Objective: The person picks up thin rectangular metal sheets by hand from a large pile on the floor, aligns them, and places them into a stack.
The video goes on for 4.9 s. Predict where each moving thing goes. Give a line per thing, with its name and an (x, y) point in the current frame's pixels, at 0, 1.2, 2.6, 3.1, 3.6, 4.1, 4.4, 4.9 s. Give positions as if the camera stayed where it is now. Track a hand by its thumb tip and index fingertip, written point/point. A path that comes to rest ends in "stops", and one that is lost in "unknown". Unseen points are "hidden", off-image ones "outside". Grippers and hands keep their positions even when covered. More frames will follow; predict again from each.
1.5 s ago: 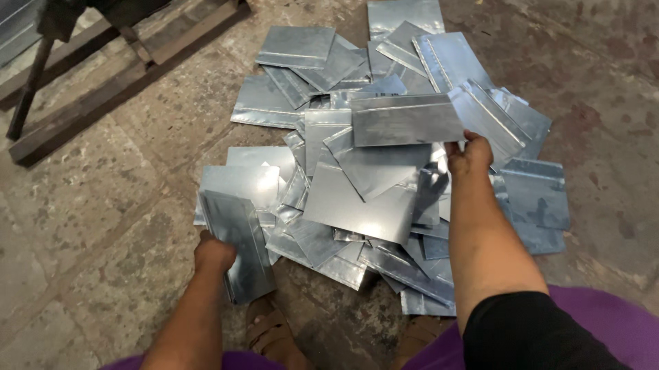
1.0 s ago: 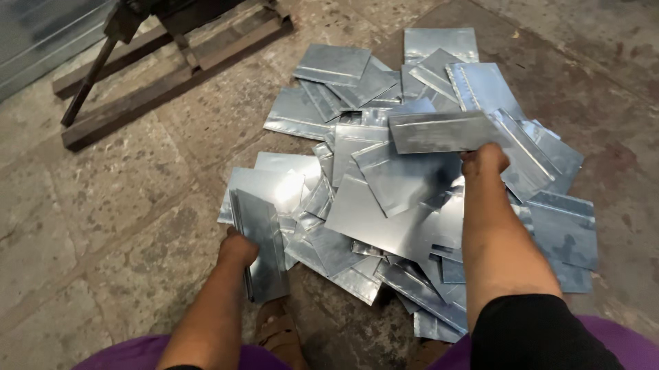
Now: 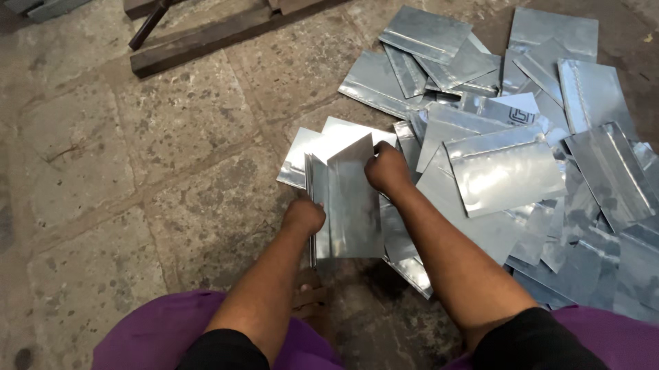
stack of metal sheets: (320, 209) (322, 218) (321, 214) (329, 210) (329, 210) (329, 213) (327, 213) (334, 209)
ridged metal sheet: (505, 170) (502, 171) (518, 153) (397, 188) (348, 216) hidden hidden hidden
left hand: (320, 204)/(298, 192) (317, 219)/(291, 197) (314, 218)/(287, 192) (328, 211)/(301, 185) (331, 198)/(309, 195) (332, 217)/(304, 192) (325, 215)/(296, 189) (334, 211)/(310, 185)
right hand: (374, 158)/(375, 152) (550, 181)/(582, 199) (564, 150)/(568, 147) (417, 149)/(423, 150) (342, 175)/(351, 172) (420, 153)/(417, 151) (536, 175)/(540, 174) (431, 215)/(413, 238)

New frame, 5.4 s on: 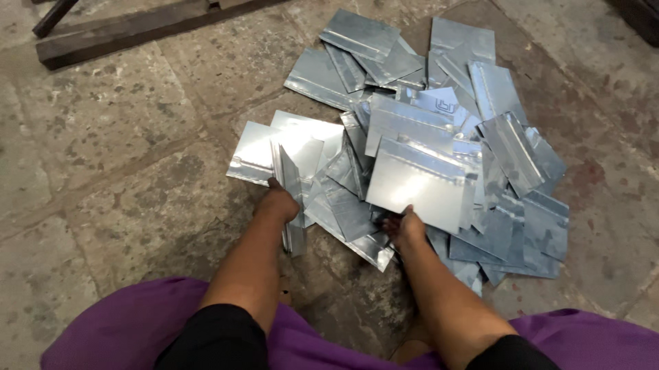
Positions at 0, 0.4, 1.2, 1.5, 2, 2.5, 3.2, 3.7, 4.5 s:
ridged metal sheet: (417, 185) (438, 182) (302, 195) hidden hidden hidden hidden hidden hidden
ridged metal sheet: (464, 179) (464, 179) (464, 179) (464, 179) (438, 177) (445, 178) (337, 176) (304, 176) hidden
left hand: (291, 204)/(266, 178) (294, 203)/(268, 177) (287, 184)/(254, 181) (298, 196)/(254, 186) (283, 206)/(251, 182) (279, 207)/(248, 181) (290, 185)/(254, 179) (294, 186)/(252, 182) (277, 210)/(246, 182)
right hand: (411, 198)/(392, 207) (450, 188)/(445, 182) (317, 192)/(322, 194) (305, 199)/(302, 205) (444, 208)/(439, 213) (460, 199)/(461, 200) (350, 165)/(355, 148) (292, 178)/(296, 168) (372, 172)/(386, 140)

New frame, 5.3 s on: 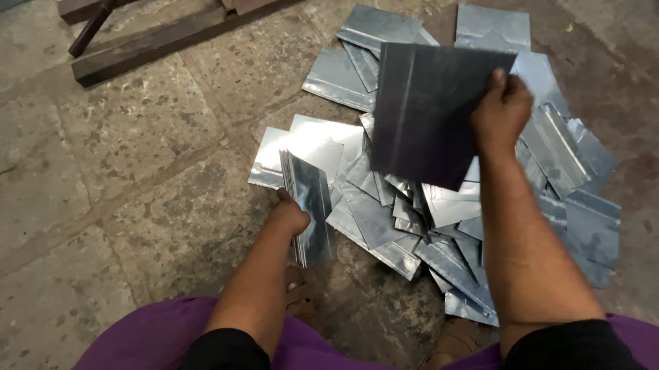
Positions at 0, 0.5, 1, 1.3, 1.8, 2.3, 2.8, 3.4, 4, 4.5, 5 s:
ridged metal sheet: (438, 113) (458, 139) (360, 198) (306, 192) (308, 207) (315, 219) hidden hidden hidden hidden hidden
metal sheet with printed logo: (453, 99) (453, 99) (453, 99) (453, 99) (453, 99) (453, 99) (448, 130) (444, 136) (367, 147) (320, 214) hidden
left hand: (303, 216)/(274, 189) (304, 215)/(274, 188) (305, 215)/(273, 188) (303, 213)/(273, 191) (297, 207)/(269, 191) (313, 216)/(275, 190) (299, 219)/(269, 190) (295, 221)/(263, 190) (313, 202)/(279, 185) (314, 180)/(282, 186) (316, 211)/(279, 190)
right hand: (497, 72)/(492, 95) (448, 110)/(436, 111) (408, 119)/(397, 152) (296, 183)/(320, 174) (306, 250)/(316, 239) (364, 171)/(370, 170) (448, 158)/(495, 149) (453, 158)/(462, 159) (397, 158)/(397, 146) (324, 239)/(328, 219) (335, 243)/(343, 241)

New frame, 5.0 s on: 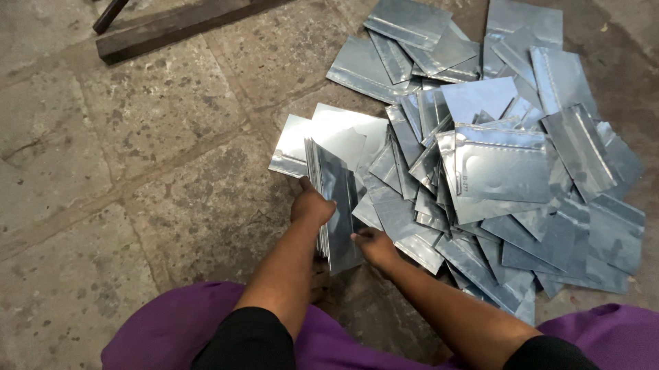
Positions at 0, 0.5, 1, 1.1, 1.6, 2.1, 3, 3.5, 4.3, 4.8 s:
stack of metal sheets: (335, 206) (327, 210) (334, 212) (333, 211) (331, 215) (328, 213) (335, 227) (331, 232) (283, 219) (259, 204)
left hand: (336, 202)/(299, 179) (324, 210)/(314, 209) (340, 212)/(324, 211) (337, 210)/(326, 212) (336, 216)/(322, 228) (340, 219)/(308, 211) (333, 178)/(315, 182) (326, 183)/(310, 184) (243, 198)/(220, 219) (155, 180)/(145, 187)
right hand: (353, 236)/(360, 234) (334, 237)/(344, 236) (346, 238)/(344, 247) (343, 243)/(340, 252) (352, 253)/(352, 280) (343, 233)/(319, 250) (341, 242)/(315, 259) (337, 243)/(316, 261) (311, 215)/(312, 220) (306, 154)/(300, 159)

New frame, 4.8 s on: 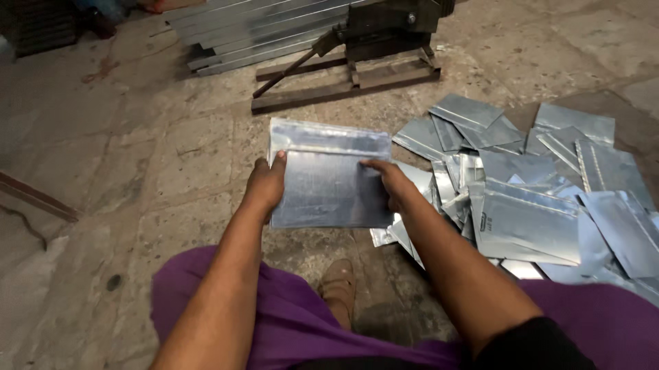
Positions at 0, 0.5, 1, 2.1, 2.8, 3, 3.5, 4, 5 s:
stack of metal sheets: (329, 174) (344, 234) (287, 232) (279, 227) (281, 218) stops
metal sheet with small stamp: (531, 221) (531, 221) (531, 221) (531, 221) (531, 221) (531, 221) (531, 221) (531, 221) (532, 237)
left hand: (281, 151)/(269, 163) (304, 218)/(301, 233) (260, 228)/(258, 244) (266, 240)/(247, 231) (306, 257)/(290, 235) (316, 283)/(303, 255) (381, 225)/(371, 196) (492, 232)/(483, 210) (483, 238)/(468, 236)
right hand: (365, 161)/(361, 172) (373, 221)/(390, 228) (316, 224)/(325, 227) (313, 226)/(330, 202) (430, 190)/(439, 174) (421, 192)/(426, 171) (470, 207)/(471, 182) (600, 219)/(608, 191) (584, 255)/(614, 260)

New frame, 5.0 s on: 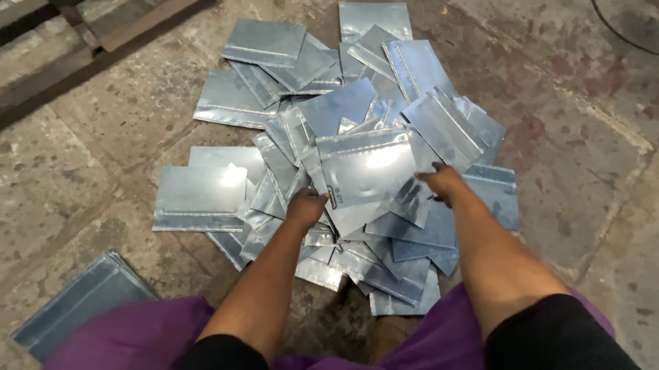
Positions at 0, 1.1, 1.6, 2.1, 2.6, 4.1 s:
metal sheet with small stamp: (369, 170) (304, 174) (268, 205) (244, 206) (245, 215) (249, 212)
ridged metal sheet: (367, 215) (367, 215) (359, 173) (360, 173) (357, 143) (253, 217)
left hand: (329, 194)/(317, 193) (295, 182)/(275, 181) (252, 208)/(241, 190) (230, 211)/(217, 195) (226, 219)/(212, 205) (227, 202)/(237, 208)
right hand: (411, 171)/(432, 160) (336, 195)/(332, 211) (413, 152)/(419, 158) (392, 158)/(408, 153) (403, 117)/(401, 109) (293, 205)/(274, 211)

